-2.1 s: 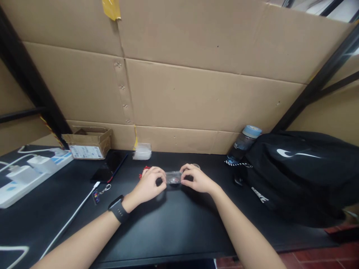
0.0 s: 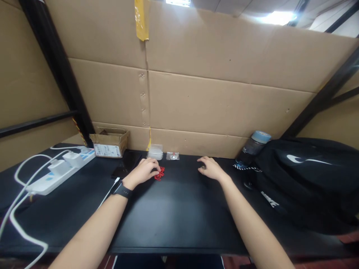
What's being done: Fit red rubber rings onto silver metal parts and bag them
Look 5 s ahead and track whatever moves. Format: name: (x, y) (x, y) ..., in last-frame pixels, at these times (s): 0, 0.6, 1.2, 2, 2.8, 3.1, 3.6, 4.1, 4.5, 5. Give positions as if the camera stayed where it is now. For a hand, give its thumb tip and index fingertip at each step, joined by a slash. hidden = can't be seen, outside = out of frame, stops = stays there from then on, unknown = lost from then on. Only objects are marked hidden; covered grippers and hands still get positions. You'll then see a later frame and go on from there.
round silver metal disc: hidden (204, 169) (203, 167) (203, 167) (182, 173) (181, 174) (183, 174) (181, 178) (189, 184) (189, 184)
red rubber ring: hidden hidden hidden hidden (178, 174) (178, 174) (180, 176) (182, 179) (185, 182) (189, 186)
left hand: (159, 172)/(160, 172) (161, 174)/(162, 175) (160, 173)/(160, 174) (163, 171)/(162, 173) (179, 174)/(178, 169) (177, 175)/(178, 169) (179, 174)/(178, 172) (182, 180)/(182, 177) (161, 169)/(162, 169) (161, 176)/(162, 175)
right hand: (199, 170)/(196, 162) (206, 172)/(204, 166) (204, 171)/(201, 164) (203, 173)/(200, 164) (183, 183)/(183, 168) (182, 184)/(183, 170) (183, 176)/(183, 177) (185, 178)/(183, 180) (189, 179)/(190, 183) (205, 174)/(202, 170)

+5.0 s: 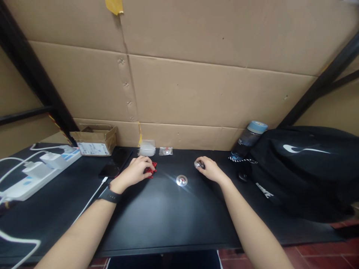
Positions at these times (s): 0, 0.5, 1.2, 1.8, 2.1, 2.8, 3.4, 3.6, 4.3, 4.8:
round silver metal disc: (181, 180) (181, 180) (181, 180) (181, 180) (181, 180) (181, 180) (181, 180) (181, 180) (175, 171) (174, 172)
round silver metal disc: (199, 164) (199, 163) (193, 162) (176, 168) (174, 169) (173, 169) (171, 176) (169, 175) (172, 171) (172, 171)
red rubber ring: hidden hidden (155, 165) (171, 169) (170, 169) (169, 170) (175, 176) (173, 175) stops
left hand: (153, 173)/(155, 171) (151, 172)/(148, 172) (154, 167)/(154, 166) (170, 170)/(173, 168) (171, 169)/(173, 170) (171, 170)/(171, 170) (175, 175)/(176, 174) (172, 174)/(174, 174) stops
right hand: (200, 167)/(196, 163) (199, 166)/(197, 159) (193, 167)/(191, 160) (177, 177)/(179, 164) (174, 179)/(178, 164) (176, 172)/(175, 174) (177, 172)/(176, 175) (179, 179)/(178, 174) (178, 172)/(178, 172) (176, 177)/(172, 165)

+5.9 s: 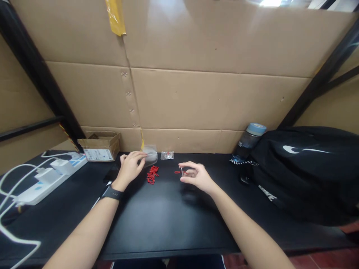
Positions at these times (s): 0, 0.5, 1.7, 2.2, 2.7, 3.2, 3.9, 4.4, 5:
round silver metal disc: (182, 172) (183, 180) (183, 182) hidden hidden hidden hidden hidden hidden
round silver metal disc: (181, 172) (181, 180) (181, 183) hidden hidden hidden hidden hidden hidden
small clear plastic bag: (149, 157) (177, 189) (179, 186) (178, 185) (181, 183) (178, 177) (177, 175) (176, 176) (178, 155)
left hand: (146, 159)/(149, 158) (179, 193)/(178, 182) (182, 196)/(182, 177) (179, 195)/(180, 174) (173, 185)/(175, 180) (171, 178)/(168, 180) (171, 179)/(176, 171) (170, 175)/(171, 169) (147, 161)/(149, 161)
right hand: (182, 181)/(179, 166) (187, 189)/(180, 174) (186, 188)/(183, 180) (180, 178)/(180, 169) (187, 180)/(185, 177) (185, 177)/(187, 176) (185, 176)/(181, 171) (182, 182)/(177, 180) (182, 162)/(178, 158)

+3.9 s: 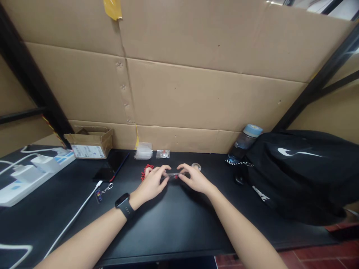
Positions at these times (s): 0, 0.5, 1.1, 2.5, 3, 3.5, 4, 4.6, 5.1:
small clear plastic bag: (173, 175) (172, 176) (174, 154) stops
round silver metal disc: (196, 167) (196, 167) (196, 167) (195, 168) (194, 168) (194, 168) (192, 166) (167, 172) (166, 172)
red rubber ring: hidden hidden hidden hidden hidden (150, 169) (157, 167) (169, 172) (170, 176)
left hand: (167, 179)/(171, 170) (165, 175)/(167, 168) (142, 160)/(143, 160) (144, 173)/(145, 174) (144, 176)/(145, 176) (148, 170)/(149, 169) (158, 167)/(158, 168) (166, 172)/(167, 172) (167, 174)/(169, 175)
right hand: (180, 176)/(177, 171) (177, 182)/(173, 180) (178, 161)/(174, 157) (197, 174)/(194, 166) (197, 174)/(194, 165) (196, 173)/(194, 166) (193, 172)/(192, 161) (171, 183)/(173, 166) (170, 185)/(173, 166)

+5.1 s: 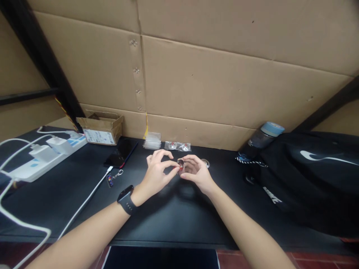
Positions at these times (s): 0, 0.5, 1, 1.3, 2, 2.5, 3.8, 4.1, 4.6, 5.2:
left hand: (178, 167)/(179, 168) (177, 169)/(178, 170) (177, 168)/(178, 168) (177, 167)/(179, 167) (176, 166)/(175, 165) (177, 167)/(170, 161) (181, 174)/(181, 158) (182, 174)/(182, 161) (180, 174)/(181, 162) (184, 176)/(180, 160)
right hand: (181, 178)/(185, 159) (181, 180)/(180, 162) (180, 180)/(180, 162) (179, 178)/(183, 163) (180, 177)/(185, 165) (178, 179)/(181, 167) (186, 164)/(182, 168) (185, 167)/(182, 170) (185, 167)/(182, 170) (188, 164)/(187, 166)

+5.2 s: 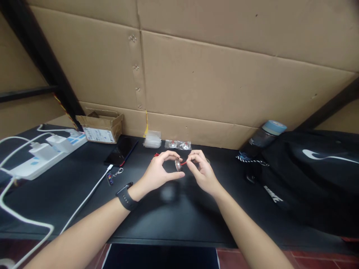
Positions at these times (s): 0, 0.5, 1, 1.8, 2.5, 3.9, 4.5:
round silver metal disc: (178, 164) (179, 172) (182, 181) stops
round silver metal disc: (205, 162) (205, 162) (205, 162) (205, 162) (188, 159) (180, 166) (182, 167)
red rubber ring: (184, 164) (183, 172) (184, 181) stops
red rubber ring: hidden hidden hidden (159, 168) (173, 160) (177, 165) (178, 165)
left hand: (184, 174)/(180, 158) (183, 180)/(180, 167) (168, 166)/(169, 161) (160, 171)/(160, 172) (173, 161)/(172, 160) (175, 164)/(177, 164) (176, 163)/(175, 161)
right hand: (188, 162)/(187, 165) (187, 170)/(187, 172) (197, 166)/(196, 164) (205, 166)/(202, 159) (186, 166)/(188, 154) (178, 177)/(181, 165) (183, 167)/(180, 168)

